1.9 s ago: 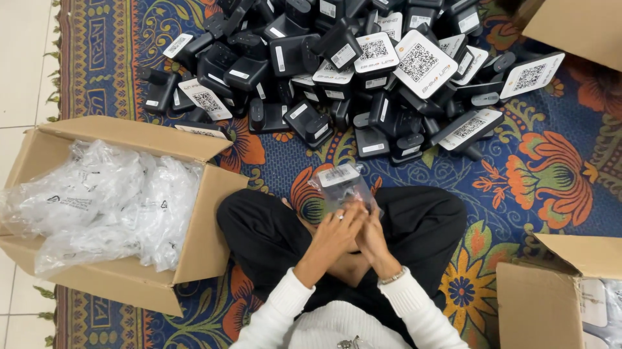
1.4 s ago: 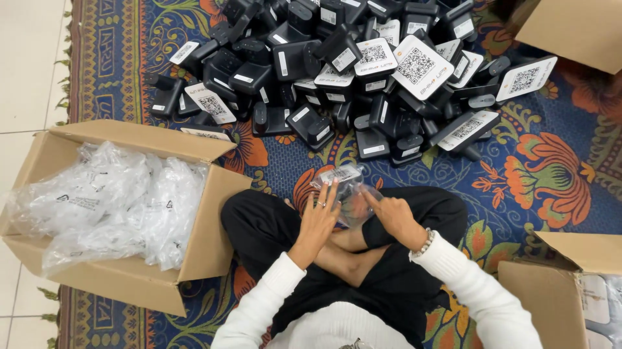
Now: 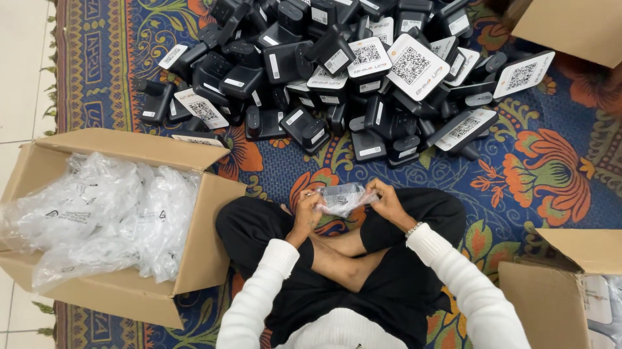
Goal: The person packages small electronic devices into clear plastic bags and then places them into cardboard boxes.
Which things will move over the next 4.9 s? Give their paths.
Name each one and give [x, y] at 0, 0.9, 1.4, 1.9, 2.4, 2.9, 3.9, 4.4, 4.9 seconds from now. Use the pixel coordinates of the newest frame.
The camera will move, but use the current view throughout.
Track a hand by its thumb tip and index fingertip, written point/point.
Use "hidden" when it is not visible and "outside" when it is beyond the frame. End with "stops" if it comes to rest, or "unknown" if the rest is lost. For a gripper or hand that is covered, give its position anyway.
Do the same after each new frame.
QR code device wrapped in clear plastic: [342, 198] [337, 196] [338, 196] [352, 203] [542, 252] outside outside hidden hidden
left hand: [320, 207]/[324, 204] [316, 217]/[321, 192] [333, 217]/[329, 197] [339, 234]/[350, 215] [412, 262]/[443, 248] [433, 276]/[446, 270] [429, 279]/[443, 267] [392, 257]/[396, 231] [359, 203]/[354, 185]
right hand: [366, 199]/[369, 194] [360, 216]/[358, 210] [346, 196]/[354, 192] [358, 205]/[369, 194] [556, 278]/[561, 273] outside outside outside [362, 187]/[381, 168]

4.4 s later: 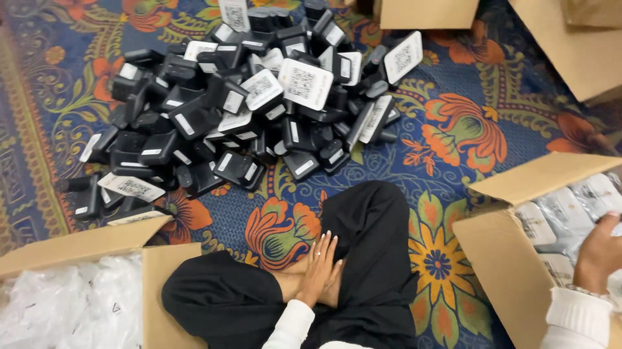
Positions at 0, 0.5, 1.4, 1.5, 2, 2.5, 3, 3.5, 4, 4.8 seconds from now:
black device with white QR code face: [225, 97] [225, 97] [212, 98] [225, 116] [283, 197] [268, 203] [271, 199] stops
clear plastic bag: outside outside outside outside outside outside outside outside [118, 249] [263, 221]
left hand: [342, 262]/[336, 237] [293, 223]/[284, 208] [235, 119]/[236, 103] [248, 145]/[251, 134] [282, 232]/[298, 227] [268, 234]/[269, 225] [71, 317]/[49, 311] outside [164, 265]/[157, 259] [229, 232]/[229, 223]
right hand: [600, 216]/[609, 224] [296, 207]/[306, 183] [273, 210]/[279, 194] [273, 206]/[279, 191] [288, 182]/[286, 176] [269, 195]/[267, 185] [304, 183]/[306, 179] [306, 184]/[308, 181] [304, 190]/[301, 192] [308, 229]/[303, 227]

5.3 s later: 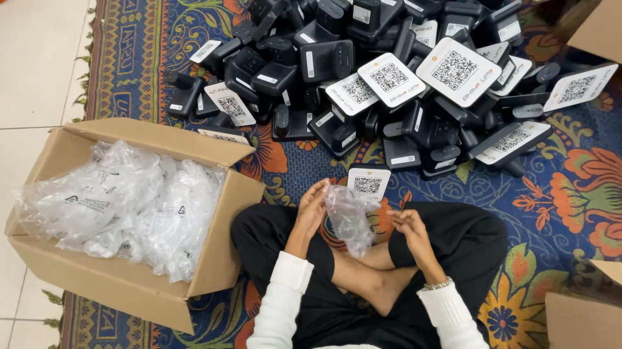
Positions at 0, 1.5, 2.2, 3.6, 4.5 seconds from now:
clear plastic bag: [350, 217] [359, 226] [357, 218] [364, 222] [359, 216]
left hand: [324, 189]/[328, 181] [327, 206]/[336, 194] [351, 197]/[350, 175] [348, 207]/[355, 195] [353, 220]/[363, 206]
right hand: [398, 231]/[399, 221] [404, 207]/[401, 202] stops

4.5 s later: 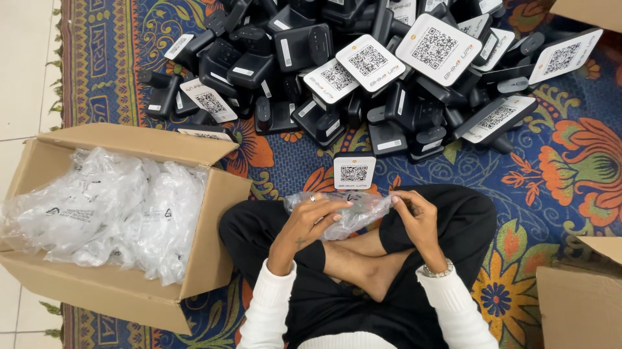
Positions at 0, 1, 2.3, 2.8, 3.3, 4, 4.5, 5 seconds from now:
clear plastic bag: [345, 212] [362, 206] [340, 208] [339, 208] [358, 195] [361, 184] [355, 175] [354, 172]
left hand: [339, 218]/[348, 202] [312, 193]/[310, 192] [310, 134]/[317, 134] [311, 144]/[308, 150] [291, 153]/[290, 159] [307, 172]/[304, 170] [317, 180]/[314, 167] [307, 177]/[301, 163]
right hand: [394, 199]/[392, 193] [412, 194]/[405, 192] [353, 262]/[374, 242] [374, 233]/[381, 227] [424, 197]/[428, 192] [415, 173]/[410, 166] [388, 193]/[397, 185] [414, 197]/[411, 185]

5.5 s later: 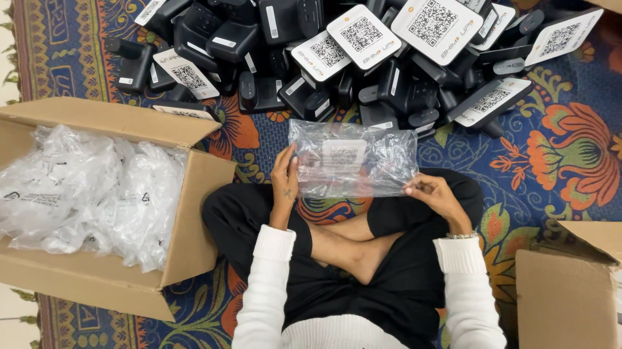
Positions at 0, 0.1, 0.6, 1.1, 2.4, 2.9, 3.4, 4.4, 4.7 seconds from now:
black device with white QR code face: [343, 154] [343, 154] [343, 154] [343, 154] [343, 154] [343, 154] [341, 156] [402, 200] [381, 181]
clear plastic bag: [353, 159] [356, 160] [357, 167] [353, 169] [303, 170] [297, 164] [282, 159] [319, 164] [307, 162]
left hand: [294, 158]/[292, 144] [295, 158]/[295, 145] [293, 159]/[293, 147] [287, 159]/[289, 148] [339, 186]/[337, 171] [338, 185]/[333, 171] [328, 185]/[325, 168] [348, 187]/[354, 155] [351, 197]/[359, 165]
right hand: [409, 191]/[405, 188] [411, 193]/[408, 191] [417, 195]/[409, 198] [410, 198]/[401, 196] [350, 217]/[347, 202] [341, 225]/[347, 211] [346, 149]/[346, 128] [424, 176]/[402, 173] [409, 175]/[398, 167]

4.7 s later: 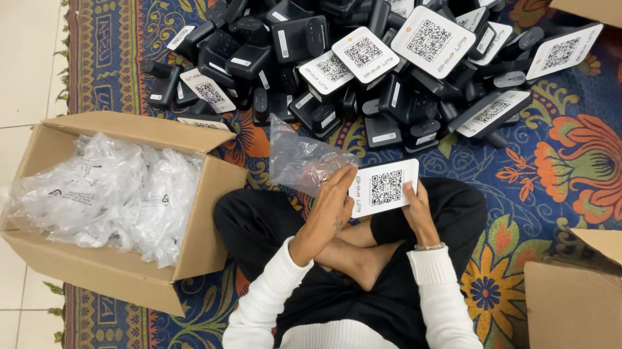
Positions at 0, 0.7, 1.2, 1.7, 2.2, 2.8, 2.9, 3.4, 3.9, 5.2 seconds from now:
black device with white QR code face: [383, 188] [368, 196] [361, 190] [357, 190] [354, 180] [352, 172] [350, 173] [352, 172] [354, 165] [346, 166]
clear plastic bag: [306, 163] [322, 163] [365, 187] [370, 199] [357, 196] [354, 178] [351, 180] [353, 180] [356, 168] [347, 169]
left hand: [346, 196]/[354, 166] [352, 204]/[362, 166] [400, 252]/[419, 221] [407, 264]/[418, 243] [387, 251]/[386, 250] [360, 208]/[366, 191] [348, 204]/[350, 193] [334, 185]/[332, 177] [329, 182]/[326, 179] [341, 200]/[340, 172]
right hand: [408, 182]/[398, 174] [382, 209]/[390, 191] [382, 229]/[376, 204] [389, 234]/[391, 228] [349, 194]/[347, 188] [380, 189]/[374, 173] [367, 200]/[373, 172] [383, 187]/[372, 167] [383, 173]/[390, 168] [363, 185]/[366, 170]

